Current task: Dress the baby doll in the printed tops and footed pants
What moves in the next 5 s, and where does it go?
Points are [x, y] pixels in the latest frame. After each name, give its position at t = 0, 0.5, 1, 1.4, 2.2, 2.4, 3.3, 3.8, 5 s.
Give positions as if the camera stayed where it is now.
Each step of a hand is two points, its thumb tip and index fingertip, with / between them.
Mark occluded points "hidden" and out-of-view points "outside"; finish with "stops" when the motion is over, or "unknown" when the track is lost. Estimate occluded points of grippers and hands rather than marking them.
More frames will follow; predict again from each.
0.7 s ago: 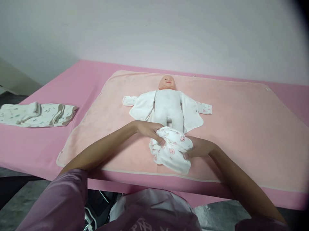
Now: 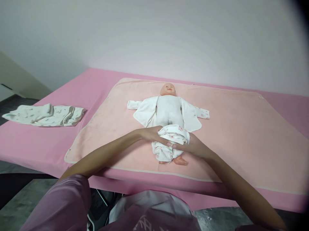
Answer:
white baby pants with pink print: [170, 141] [177, 156] [181, 158] [182, 160] [176, 149] [176, 150] [170, 146] [168, 144] [169, 130]
left hand: [170, 147]/[177, 140] [175, 154]/[179, 147] [180, 156]/[182, 149] [177, 158]/[181, 148] [173, 150]/[176, 141] [173, 155]/[174, 144] [170, 121]/[170, 127] [161, 124]/[156, 126] [161, 104]/[156, 109]
right hand: [174, 145]/[169, 134] [181, 161]/[184, 158] [188, 164]/[189, 159] [188, 161]/[188, 157] [184, 154]/[184, 145] [184, 158]/[179, 144] [173, 122]/[170, 132] [177, 127]/[181, 129] [176, 106]/[182, 113]

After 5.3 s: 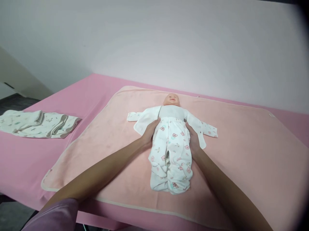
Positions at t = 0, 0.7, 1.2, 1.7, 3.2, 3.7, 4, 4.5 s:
white baby pants with pink print: [171, 151] [169, 151] [169, 151] [169, 150] [167, 156] [170, 160] [173, 161] [170, 162]
right hand: [185, 123]/[177, 123] [179, 116]/[183, 125] [180, 119]/[183, 125] [178, 111]/[182, 117] [169, 187]/[169, 191] [185, 196]/[189, 187] [194, 199]/[193, 198] [190, 159]/[184, 150]

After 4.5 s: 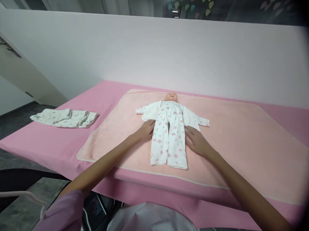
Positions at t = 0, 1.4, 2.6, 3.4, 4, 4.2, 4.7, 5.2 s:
left hand: [157, 133]/[159, 129] [146, 112]/[144, 116] [170, 114]/[170, 114] [170, 113]/[170, 116] [173, 115]/[171, 116] [172, 114]/[170, 116] [171, 114]/[169, 114] [169, 125]/[169, 116]
right hand: [185, 140]/[181, 134] [193, 121]/[194, 124] [174, 114]/[175, 114] [173, 114]/[173, 114] [174, 116]/[173, 116] [173, 115]/[173, 116] [171, 119]/[173, 116] [178, 127]/[173, 126]

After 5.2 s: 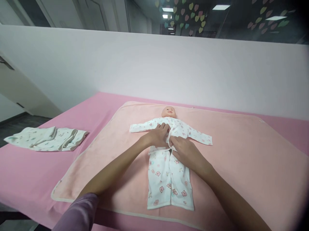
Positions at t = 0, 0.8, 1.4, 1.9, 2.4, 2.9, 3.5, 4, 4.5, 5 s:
left hand: [169, 147]/[168, 135] [171, 125]/[167, 126] [171, 123]/[169, 126] [172, 124]/[171, 126] [172, 124]/[171, 127] [172, 123]/[170, 126] [169, 119]/[168, 117] stops
right hand: [179, 150]/[173, 149] [177, 123]/[177, 123] [175, 124]/[175, 124] [174, 125]/[170, 124] [173, 125]/[171, 123] [173, 122]/[173, 126] [174, 120]/[174, 118] [171, 115]/[171, 116] stops

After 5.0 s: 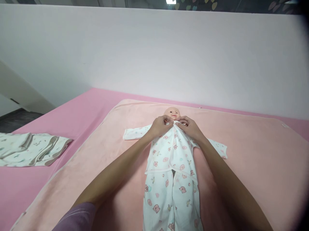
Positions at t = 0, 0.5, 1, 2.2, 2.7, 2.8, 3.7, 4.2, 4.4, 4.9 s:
left hand: [173, 123]/[173, 123] [173, 122]/[173, 119] [175, 123]/[174, 109] [132, 128]/[127, 129] [168, 142]/[163, 142] [176, 146]/[168, 147] [173, 146]/[169, 145] [178, 134]/[169, 137] stops
right hand: [176, 123]/[177, 121] [176, 123]/[174, 122] [176, 122]/[174, 122] [220, 143]/[221, 145] [184, 147]/[183, 147] [178, 144]/[178, 147] [176, 143]/[179, 142] [175, 130]/[178, 134] [174, 130]/[179, 135] [179, 130]/[178, 137]

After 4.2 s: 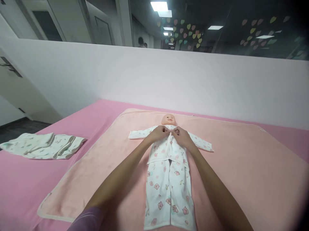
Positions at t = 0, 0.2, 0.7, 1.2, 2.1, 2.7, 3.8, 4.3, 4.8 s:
white baby pants with pink print: [169, 184] [169, 184] [169, 184] [169, 184] [169, 184] [169, 184] [170, 171] [171, 179] [172, 186]
left hand: [173, 133]/[167, 135] [172, 133]/[165, 135] [172, 133]/[166, 135] [170, 127]/[167, 129] [172, 127]/[165, 128] [167, 160]/[165, 151] [170, 139]/[162, 135] [166, 162]/[159, 148] [161, 196]/[161, 160]
right hand: [171, 130]/[174, 134] [171, 130]/[174, 135] [174, 130]/[174, 135] [171, 126]/[173, 128] [171, 126]/[174, 128] [176, 162]/[176, 155] [176, 140]/[179, 137] [177, 163]/[182, 153] [180, 193]/[183, 161]

